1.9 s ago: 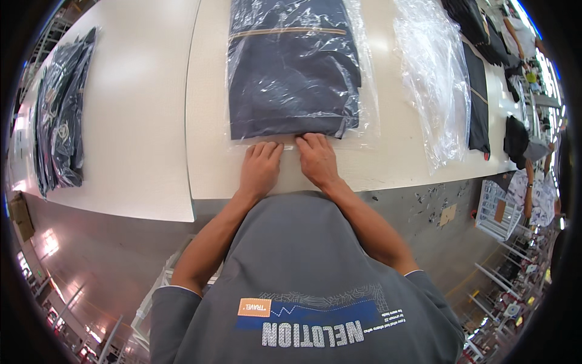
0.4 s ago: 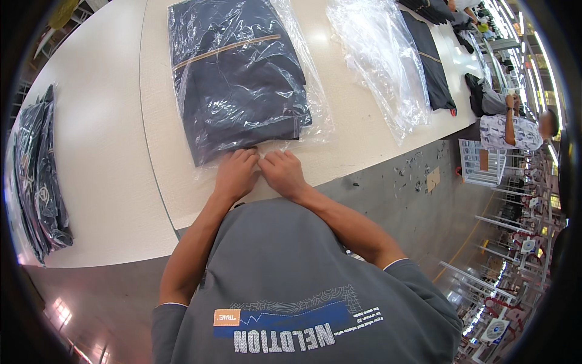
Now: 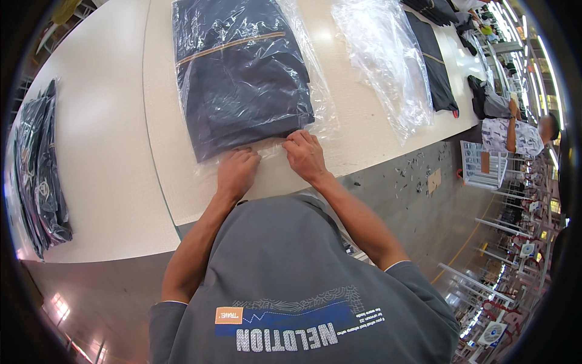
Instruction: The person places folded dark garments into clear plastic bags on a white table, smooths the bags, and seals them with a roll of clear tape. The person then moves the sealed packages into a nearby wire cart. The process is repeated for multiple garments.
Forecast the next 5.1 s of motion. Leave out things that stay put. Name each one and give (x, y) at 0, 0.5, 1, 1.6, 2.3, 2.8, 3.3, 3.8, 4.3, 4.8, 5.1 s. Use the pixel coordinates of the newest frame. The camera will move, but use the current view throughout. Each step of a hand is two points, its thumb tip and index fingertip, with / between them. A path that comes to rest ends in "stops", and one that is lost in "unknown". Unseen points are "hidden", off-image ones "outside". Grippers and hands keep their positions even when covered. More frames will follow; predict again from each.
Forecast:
left hand: (255, 163)/(257, 159) (255, 162)/(256, 158) (255, 167)/(255, 160) (254, 167)/(254, 160) (253, 166)/(254, 160) (251, 164)/(252, 161) (249, 174)/(252, 166) (231, 178)/(233, 172) (231, 192)/(224, 185) (207, 176)/(207, 189) (203, 189)/(211, 195)
right hand: (290, 149)/(285, 144) (314, 154)/(310, 144) (333, 149)/(329, 143) (328, 145)/(326, 141) (326, 143)/(325, 141) (339, 164)/(337, 159) (333, 147)/(336, 150) (337, 142)/(340, 148) stops

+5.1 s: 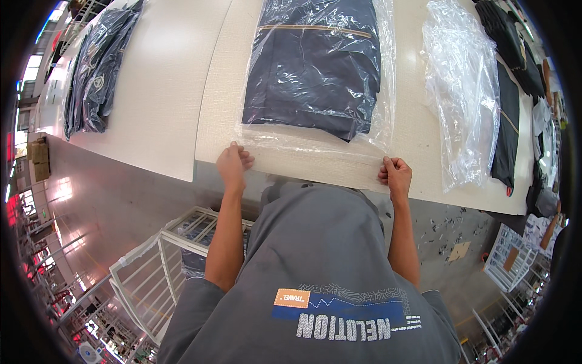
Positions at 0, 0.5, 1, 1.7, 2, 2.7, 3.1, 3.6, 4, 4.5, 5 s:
left hand: (236, 139)/(241, 148) (218, 136)/(221, 142) (235, 117)/(234, 121) (230, 132)/(229, 124) (225, 134)/(229, 127) (232, 128)/(230, 130) (234, 134)/(233, 134) (232, 135)/(235, 129) (230, 118)/(233, 120) (238, 115)/(238, 118) (234, 121)/(234, 120)
right hand: (385, 157)/(385, 164) (394, 158)/(389, 162) (390, 144)/(387, 151) (396, 160)/(394, 155) (397, 156)/(396, 149) (401, 150)/(399, 148) (401, 154)/(398, 151) (403, 146)/(398, 151) (406, 144)/(401, 148) (402, 141)/(398, 148) (394, 140)/(393, 149)

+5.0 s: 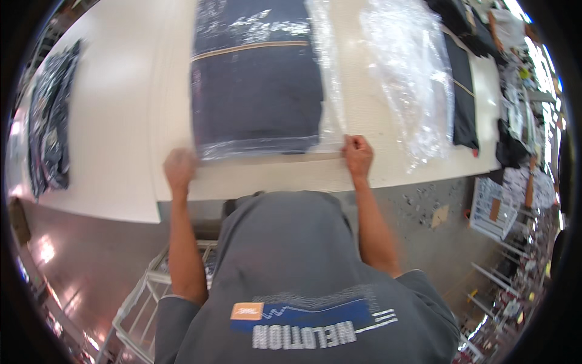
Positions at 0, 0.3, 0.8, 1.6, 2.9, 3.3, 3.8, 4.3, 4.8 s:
folded dark garment in clear plastic bag: (258, 69) (259, 73) (257, 72) (257, 70) (258, 68) outside (276, 68) (275, 72) (244, 102)
left hand: (186, 152)/(185, 151) (188, 150)/(189, 153) (186, 151)/(184, 153) (208, 139)/(212, 141) (211, 144)/(208, 154) unknown
right hand: (345, 136)/(346, 144) (341, 137)/(344, 143) (338, 137)/(349, 143) (334, 130)/(330, 132) (305, 139)/(313, 147) (532, 82)/(511, 44) (406, 8)/(394, 11) (298, 144)/(308, 146) (310, 174)/(325, 180)

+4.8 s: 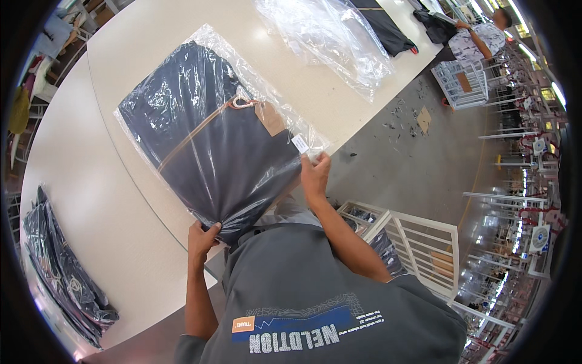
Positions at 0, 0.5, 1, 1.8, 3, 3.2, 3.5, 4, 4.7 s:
folded dark garment in clear plastic bag: (215, 138) (208, 141) (210, 134) (204, 135) (205, 123) stops
left hand: (218, 224)/(214, 226) (192, 196)/(170, 185) (228, 168)/(208, 150) (236, 107)/(219, 100) (224, 115)/(215, 119) (225, 117)/(214, 121) (221, 121)/(210, 124) (218, 121)/(211, 122) (227, 124)/(210, 119)
right hand: (303, 157)/(317, 154) (265, 133)/(277, 124) (263, 137)/(263, 139) (251, 97)/(253, 86) (236, 129)/(236, 120) (240, 136)/(233, 125) (237, 145)/(229, 133) (232, 122)/(238, 111) (242, 112)/(244, 111)

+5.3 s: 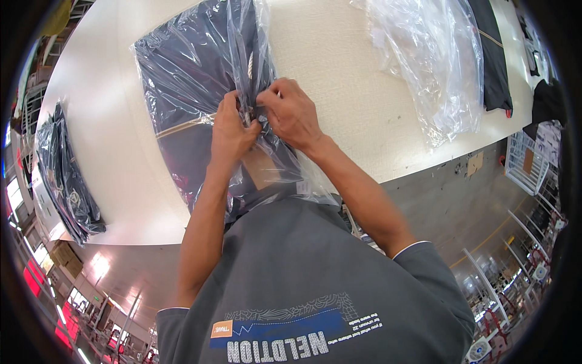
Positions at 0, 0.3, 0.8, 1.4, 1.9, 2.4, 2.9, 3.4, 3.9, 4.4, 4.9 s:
folded dark garment in clear plastic bag: (215, 113) (215, 112) (218, 115) (222, 108) (223, 107) stops
left hand: (254, 119)/(240, 95) (257, 129)/(239, 97) (238, 163)/(236, 149) (249, 146)/(244, 133) (253, 144)/(245, 129) (253, 141)/(246, 129) (256, 136)/(246, 130) (258, 137)/(248, 125) (261, 138)/(248, 125) (260, 131)/(249, 126) (259, 133)/(249, 126)
right hand: (272, 106)/(264, 99) (271, 116)/(263, 113) (273, 110)/(267, 108) (278, 113)/(269, 101) (269, 123)/(259, 101) (263, 119)/(272, 108) (272, 104)/(270, 103) (271, 102)/(272, 101) (273, 107)/(276, 102) (270, 111)/(278, 103) (278, 101)/(281, 101)

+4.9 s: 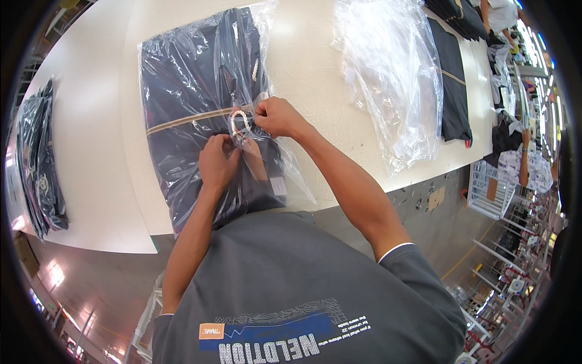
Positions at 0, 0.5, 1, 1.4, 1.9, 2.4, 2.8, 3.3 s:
left hand: (237, 149)/(230, 141) (238, 148)/(231, 142) (237, 153)/(229, 142) (250, 130)/(244, 117) (253, 103)/(252, 96) (251, 114)/(246, 111) (231, 120)/(231, 115) (227, 116)/(226, 112)
right hand: (258, 122)/(261, 123) (254, 127)/(256, 128) (271, 104)/(274, 105) (281, 98)/(279, 99) (269, 107)/(273, 104) (269, 110)/(272, 109) (254, 119)/(254, 115) (241, 126)/(240, 124)

